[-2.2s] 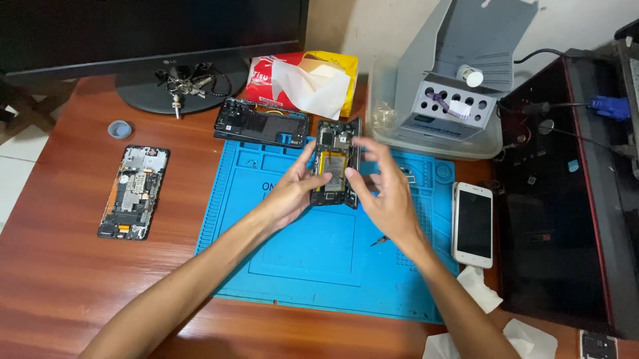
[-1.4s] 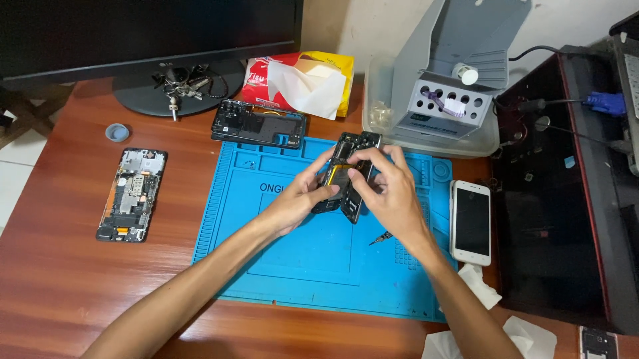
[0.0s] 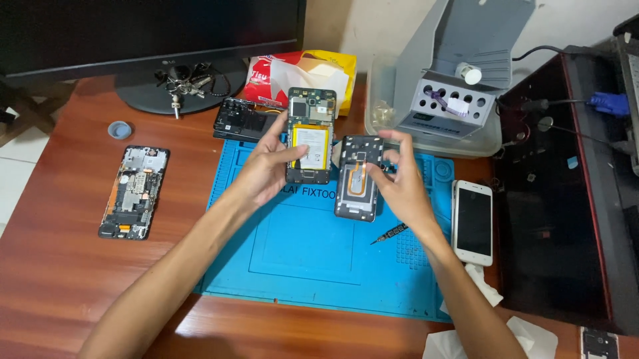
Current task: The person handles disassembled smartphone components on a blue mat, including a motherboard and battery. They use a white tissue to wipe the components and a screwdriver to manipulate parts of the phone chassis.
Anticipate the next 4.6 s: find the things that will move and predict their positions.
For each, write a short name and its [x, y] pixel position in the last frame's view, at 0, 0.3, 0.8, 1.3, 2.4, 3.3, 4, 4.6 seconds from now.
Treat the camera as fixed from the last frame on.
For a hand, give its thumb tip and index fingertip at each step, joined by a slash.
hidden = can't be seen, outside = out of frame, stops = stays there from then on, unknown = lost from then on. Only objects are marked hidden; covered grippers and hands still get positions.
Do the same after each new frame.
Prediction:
phone chassis with green motherboard: [310, 137] [314, 139] [326, 150] [330, 159] [326, 164] [327, 156] [319, 162] [318, 161]
black phone midframe cover: [358, 178] [323, 200] [315, 223] stops
yellow-edged phone battery: [310, 147] [314, 151] [326, 161] [332, 169] [324, 177] [326, 171] [318, 173] [318, 170]
left hand: [304, 151]/[295, 106] [308, 154]/[303, 106] [323, 164]/[319, 119] [314, 148]/[322, 130] [317, 154]/[322, 133] [321, 158]/[326, 131] [312, 147]/[328, 132] [304, 143]/[320, 125]
right hand: [366, 169]/[379, 133] [341, 186]/[344, 152] [365, 162]/[360, 154] [334, 188]/[344, 158] [328, 198]/[328, 199] [322, 199]/[326, 209] [343, 175]/[349, 159] [327, 194]/[329, 171]

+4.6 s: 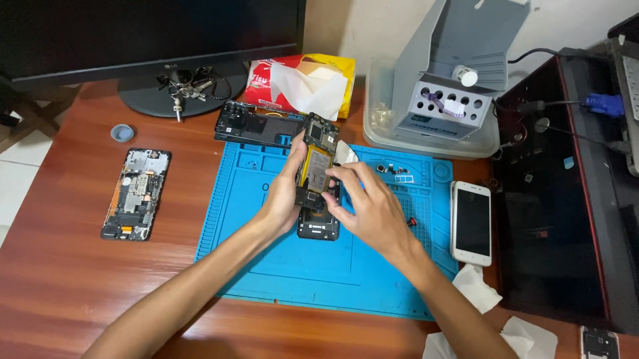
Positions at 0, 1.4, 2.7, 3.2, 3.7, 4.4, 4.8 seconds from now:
phone chassis with green motherboard: [316, 162] [320, 147] [310, 173] [317, 178] [336, 182] [360, 199] [385, 207]
yellow-edged phone battery: [316, 170] [327, 175] [316, 214] stops
left hand: [303, 144]/[319, 126] [312, 153]/[322, 120] [317, 164]/[322, 145] [334, 161]/[327, 160] [309, 135]/[326, 157] [309, 149]/[298, 175] [305, 146]/[293, 170]
right hand: [326, 194]/[328, 171] [330, 184]/[336, 167] [338, 203]/[338, 180] [344, 179]/[343, 165] [353, 177]/[345, 161] [356, 192]/[336, 173] [374, 186]/[376, 181]

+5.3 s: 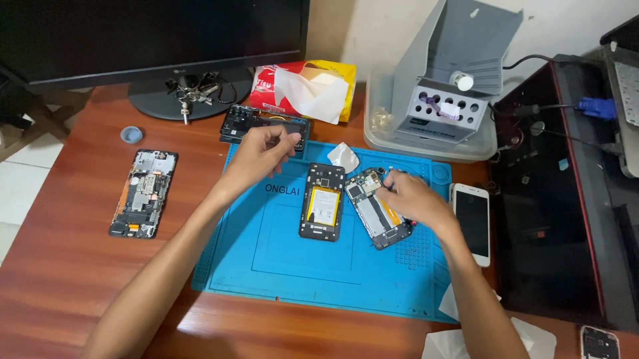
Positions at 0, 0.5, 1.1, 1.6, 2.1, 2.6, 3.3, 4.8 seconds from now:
phone chassis with green motherboard: [377, 207] [365, 216] stops
white tissue: [310, 95] [310, 95] [315, 124] [349, 172] [332, 172] [316, 143] [328, 155] [307, 200]
left hand: [297, 136]/[292, 155] [290, 129]/[285, 148] [308, 147]/[253, 65] [329, 181]/[330, 120] [318, 153]/[322, 148] [288, 137]/[293, 119] [298, 145]/[302, 130] [293, 181]/[316, 143]
right hand: [375, 195]/[383, 192] [367, 177]/[372, 166] [332, 154]/[331, 148] [364, 138]/[364, 114] [357, 148]/[362, 115] [350, 136]/[348, 131] [362, 150]/[357, 134] [332, 207]/[318, 171]

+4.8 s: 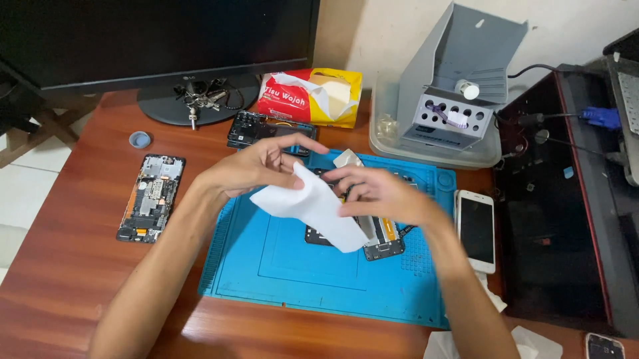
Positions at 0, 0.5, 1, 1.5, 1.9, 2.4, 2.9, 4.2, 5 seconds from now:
white tissue: [315, 206] [336, 151] [337, 163] [332, 179] [331, 177] [332, 176] [329, 183] [325, 212] [325, 212]
white tissue: [318, 93] [318, 93] [318, 93] [318, 93] [318, 93] [318, 93] [318, 93] [381, 193] [319, 157]
left hand: [302, 188]/[324, 150] [327, 172]/[331, 149] [317, 157]/[322, 157] [311, 151]/[322, 139] [313, 152]/[324, 142] [299, 134]/[324, 134] [318, 172]/[325, 143] [335, 187]/[294, 91] [281, 130]/[289, 130]
right hand: [340, 214]/[326, 178] [347, 158]/[344, 156] [354, 163]/[347, 147] [369, 161]/[347, 168] [365, 161]/[348, 160] [370, 163]/[351, 161] [355, 164]/[353, 136] [402, 157]/[391, 165] [390, 120]/[348, 140]

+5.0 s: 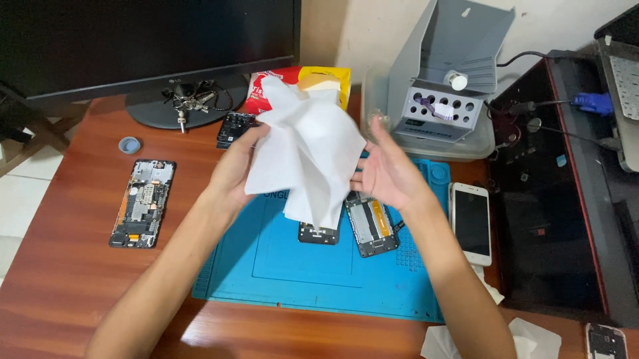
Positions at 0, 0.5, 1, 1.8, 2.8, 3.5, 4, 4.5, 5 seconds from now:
white tissue: [308, 155] [317, 145] [327, 145] [308, 172] [322, 164] [324, 177] [323, 170] [339, 154] [345, 153]
left hand: [269, 129]/[279, 129] [275, 128]/[271, 110] [285, 151]/[292, 129] [301, 153]/[310, 146] [310, 157]/[314, 129] [302, 145]/[310, 130] [310, 160]/[311, 125] [287, 129]/[303, 137] [300, 177]/[305, 155]
right hand: [377, 113]/[338, 136] [376, 133]/[396, 106] [357, 157]/[366, 113] [329, 171]/[325, 169] [344, 155]/[341, 141] [357, 151]/[345, 163] [362, 140]/[345, 138] [358, 148]/[354, 142] [365, 146]/[357, 141]

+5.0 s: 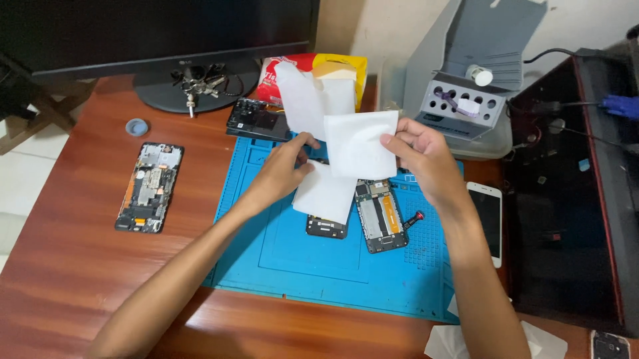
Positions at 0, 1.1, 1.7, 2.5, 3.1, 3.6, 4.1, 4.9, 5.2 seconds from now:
white tissue: [324, 193] [300, 223] [243, 216] [83, 218] [115, 208] [114, 226] stops
white tissue: [360, 146] [312, 173] [269, 162] [143, 164] [167, 146] [172, 143] [148, 153] [145, 147] [143, 146]
opened phone with silver shields: [150, 187] [149, 188] [144, 185] [32, 217] [72, 201] [103, 178] [93, 178] [120, 179] [107, 186]
left hand: [310, 168]/[316, 146] [193, 197]/[126, 145] [179, 194]/[124, 152] [88, 230]/[17, 196] [125, 214]/[62, 176] [152, 193]/[90, 154] [143, 197]/[76, 156] [163, 193]/[118, 161] [166, 199]/[110, 151]
right hand: [382, 139]/[373, 134] [331, 163]/[330, 162] [288, 154]/[289, 155] [148, 162]/[155, 163] [151, 240]/[152, 211] [182, 185]/[186, 159] [164, 178]/[157, 157] [165, 187]/[166, 154] [165, 185]/[166, 154]

